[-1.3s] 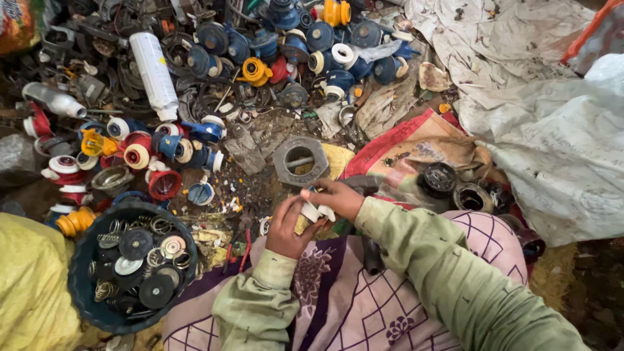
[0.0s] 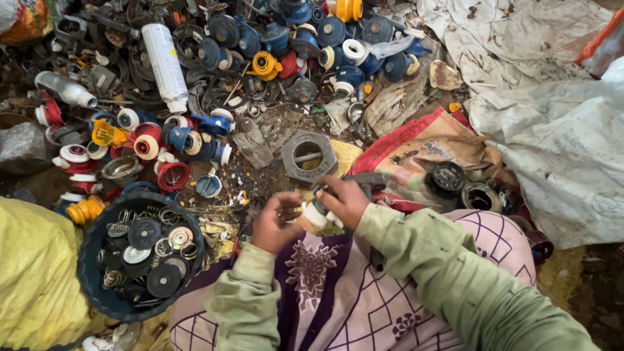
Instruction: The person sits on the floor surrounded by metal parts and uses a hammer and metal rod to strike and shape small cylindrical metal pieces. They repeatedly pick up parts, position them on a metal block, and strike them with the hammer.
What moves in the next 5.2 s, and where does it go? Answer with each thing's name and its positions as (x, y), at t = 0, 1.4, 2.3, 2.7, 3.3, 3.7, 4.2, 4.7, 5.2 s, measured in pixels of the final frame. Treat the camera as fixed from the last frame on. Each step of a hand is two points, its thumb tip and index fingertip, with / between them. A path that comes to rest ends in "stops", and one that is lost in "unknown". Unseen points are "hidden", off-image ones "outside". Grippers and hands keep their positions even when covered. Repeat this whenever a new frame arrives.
blue plastic valve body: (321, 202) (329, 193) (323, 198) (325, 196) (321, 201) (311, 196) (313, 198) (313, 205) (304, 222)
white plastic collar fragment: (313, 214) (270, 191) (273, 220) stops
white plastic collar fragment: (334, 218) (344, 197) (319, 222) (305, 222) (282, 222) stops
left hand: (304, 223)/(296, 200) (273, 199)/(283, 201) (310, 212)/(314, 198) (305, 208)/(288, 187) (329, 212)/(321, 192) (317, 210)/(305, 188) (312, 215)/(308, 198) (329, 213)/(311, 205) (306, 249)/(314, 244)
right hand: (323, 196)/(322, 184) (340, 174)/(331, 178) (325, 190)/(320, 173) (327, 179)/(330, 163) (324, 190)/(315, 175) (317, 199)/(318, 185) (322, 196)/(328, 190) (315, 200)/(328, 195) (313, 222)/(318, 208)

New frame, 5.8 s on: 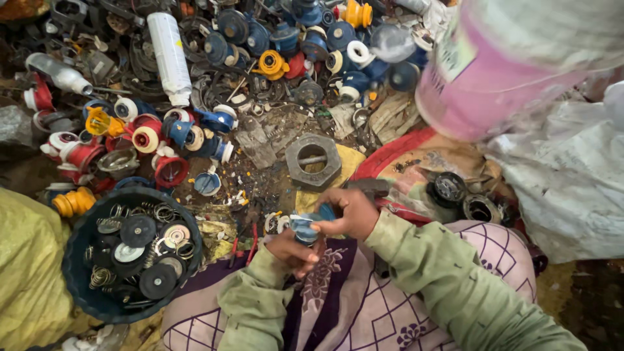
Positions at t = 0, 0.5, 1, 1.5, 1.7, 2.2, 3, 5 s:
blue plastic valve body: (306, 227) (310, 218) (332, 174) (319, 195) (323, 195) (317, 204) (317, 208) (307, 213)
hammer with dark handle: (371, 198) (371, 198) (373, 211) (373, 200) stops
left hand: (313, 253)/(313, 252) (323, 244)/(319, 240) (289, 201)/(295, 191) (306, 204)/(309, 194) (315, 209)/(312, 194) (332, 221)/(329, 213) (324, 216)/(314, 208) (318, 216)/(314, 223)
right hand: (317, 226)/(320, 209) (318, 222)/(323, 206) (344, 169)/(345, 167) (326, 188)/(328, 182) (329, 185)/(331, 185) (323, 195)/(330, 197) (314, 211)/(316, 180) outside

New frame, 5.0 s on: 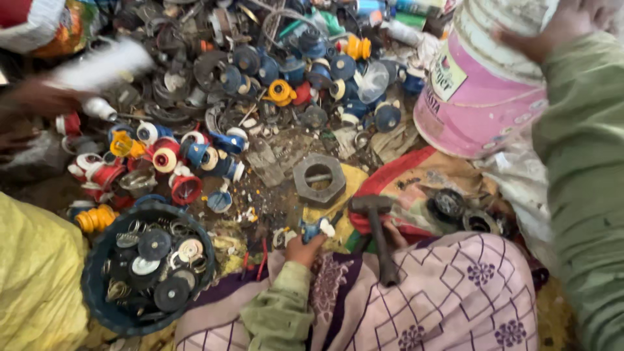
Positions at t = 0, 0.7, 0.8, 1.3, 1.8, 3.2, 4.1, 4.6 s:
blue plastic valve body: (312, 231) (336, 241) (337, 244) (332, 240) (328, 239) (329, 228) (331, 241) (330, 241)
metal coil spring: hidden hidden hidden hidden hidden (323, 259) (313, 252) (307, 249)
left hand: (323, 234)/(319, 241) (350, 252)/(330, 243) (351, 256)/(330, 246) (345, 250)/(327, 248) (338, 250)/(322, 244) (321, 232)/(336, 246) (334, 250)/(321, 249) (330, 249)/(318, 235)
right hand: (512, 24)/outside (323, 230)/(340, 230) (323, 234)/(342, 234) (318, 227)/(334, 230) (320, 237)/(328, 227) (321, 216)/(317, 214) (319, 233)/(314, 228) (315, 226)/(320, 225)

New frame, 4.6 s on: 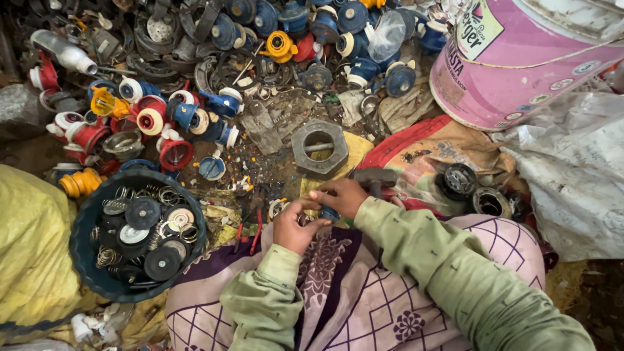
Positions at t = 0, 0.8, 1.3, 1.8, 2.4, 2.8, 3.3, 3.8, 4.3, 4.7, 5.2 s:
blue plastic valve body: (329, 212) (327, 204) (325, 200) (332, 190) (330, 201) (326, 204) (329, 197) (337, 178) (328, 197) (318, 210) (288, 173)
metal coil spring: (305, 219) (319, 231) (327, 239) (317, 217) (309, 212) (304, 210) (297, 206) (133, 233) (147, 214) stops
left hand: (329, 221)/(316, 206) (333, 217)/(335, 218) (316, 203)/(330, 215) (339, 212)/(323, 210) (319, 200)/(318, 209) (310, 199)/(316, 207) (280, 194)/(301, 201) (141, 214)/(132, 214) (287, 208)/(277, 187) (326, 222)/(312, 198) (303, 170)/(282, 161)
right hand: (314, 196)/(319, 195) (314, 190)/(314, 184) (321, 186)/(321, 180) (329, 175)/(335, 170) (318, 185)/(326, 184) (315, 193)/(328, 188) (325, 180)/(330, 181) (341, 155)/(340, 163) (333, 160)/(323, 161) (324, 174)/(329, 153) (354, 197)/(367, 186)

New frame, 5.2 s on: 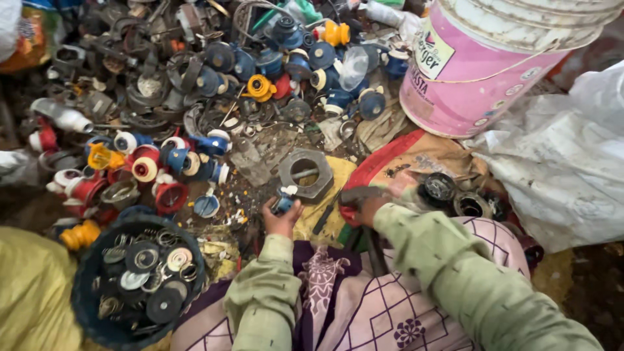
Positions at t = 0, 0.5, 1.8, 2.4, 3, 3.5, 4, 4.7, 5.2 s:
blue plastic valve body: (283, 203) (292, 207) (300, 205) (305, 210) (304, 207) (306, 208) (304, 209) (307, 213) (305, 215)
hammer with dark handle: (365, 210) (364, 210) (368, 202) (316, 193) (325, 190) (308, 196) (312, 192) (308, 203) (308, 203)
left hand: (297, 198)/(276, 192) (308, 207)/(283, 197) (315, 210)/(292, 200) (319, 216)/(302, 211) (318, 214)/(301, 213) (323, 211)/(301, 204) (320, 213)/(300, 209) (320, 217)/(305, 208) (319, 215)/(302, 204)
right hand: (350, 218)/(361, 206) (354, 210)/(354, 204) (355, 201)/(355, 204) (332, 217)/(324, 184) (331, 213)/(332, 198) (320, 213)/(334, 208) (316, 209)/(330, 203) (318, 216)/(334, 208) (316, 216)/(334, 210)

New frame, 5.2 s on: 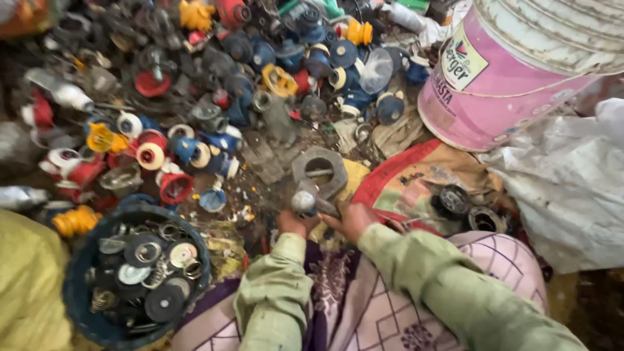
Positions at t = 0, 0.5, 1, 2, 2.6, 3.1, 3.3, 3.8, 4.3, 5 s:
blue plastic valve body: (306, 214) (304, 213) (304, 210) (295, 204) hidden hidden hidden (301, 229) (283, 235) (322, 218)
hammer with dark handle: (314, 203) (322, 204) (330, 201) (358, 204) stops
left hand: (321, 215)/(303, 202) (323, 219)/(301, 216) (318, 214)/(301, 207) (299, 207)/(294, 195) (268, 215)/(261, 209) (269, 216)/(257, 204) (273, 218)/(263, 209) (319, 220)/(300, 201) (272, 229)/(279, 228) (293, 228)/(295, 222)
right hand: (320, 216)/(338, 212) (323, 218)/(340, 211) (340, 219)/(341, 200) (347, 221)/(349, 206) (340, 225)/(345, 210) (334, 226)/(335, 207) (335, 227)/(337, 209) (339, 185)/(326, 203) (320, 216)/(323, 212) (324, 212)/(325, 214)

